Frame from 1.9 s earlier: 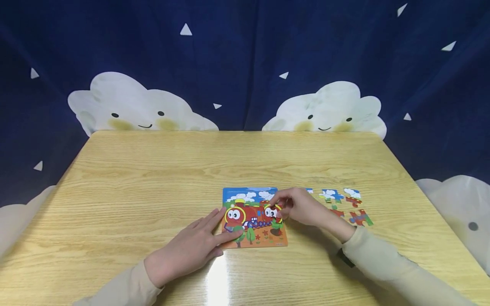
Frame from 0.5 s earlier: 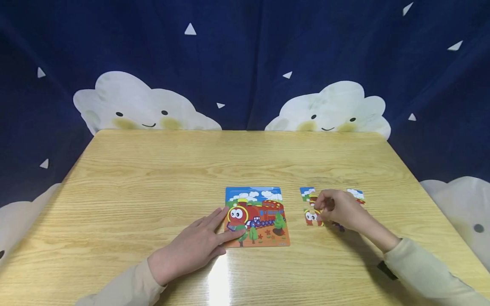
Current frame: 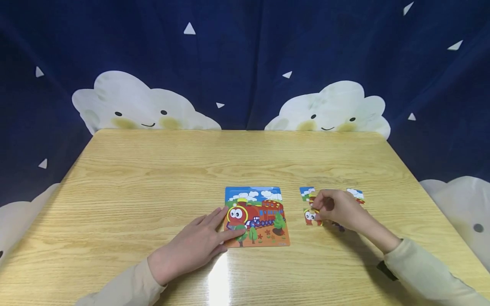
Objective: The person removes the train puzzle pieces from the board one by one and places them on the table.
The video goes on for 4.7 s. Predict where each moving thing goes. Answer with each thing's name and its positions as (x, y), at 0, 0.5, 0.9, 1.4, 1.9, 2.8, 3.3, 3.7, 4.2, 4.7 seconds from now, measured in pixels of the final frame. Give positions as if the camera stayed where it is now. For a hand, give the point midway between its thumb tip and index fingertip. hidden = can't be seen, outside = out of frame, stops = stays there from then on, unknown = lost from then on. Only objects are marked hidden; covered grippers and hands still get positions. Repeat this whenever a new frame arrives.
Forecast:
corner puzzle piece with tree and brown rock: (279, 235) (279, 235) (279, 234) (276, 233) (284, 231) (346, 243) (375, 244) stops
left hand: (237, 238) (249, 246) (258, 253) (258, 252) (258, 251) (257, 251) (257, 251) (257, 251) (258, 250) (253, 252)
right hand: (315, 213) (283, 226) (278, 229) (278, 228) (282, 223) (343, 236) (372, 238) (375, 239) (374, 236) (302, 219)

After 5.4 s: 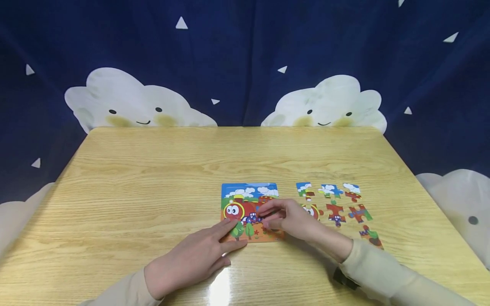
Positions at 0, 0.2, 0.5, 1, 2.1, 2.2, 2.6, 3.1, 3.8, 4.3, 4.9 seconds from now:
edge puzzle piece with small tree and wheels: (255, 231) (255, 231) (254, 231) (253, 229) (297, 231) (302, 233) (325, 240) (343, 240) stops
right hand: (262, 218) (259, 221) (259, 222) (254, 225) (295, 228) (300, 230) (323, 236) (346, 237) (344, 232) (280, 218) (246, 217)

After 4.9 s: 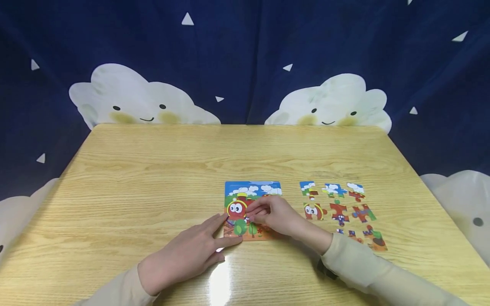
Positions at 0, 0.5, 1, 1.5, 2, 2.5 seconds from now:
corner puzzle piece with green bush and train bumper: (235, 228) (235, 227) (246, 227) (281, 225) (311, 233) (319, 238)
right hand: (250, 215) (241, 221) (249, 220) (280, 220) (308, 227) (320, 231)

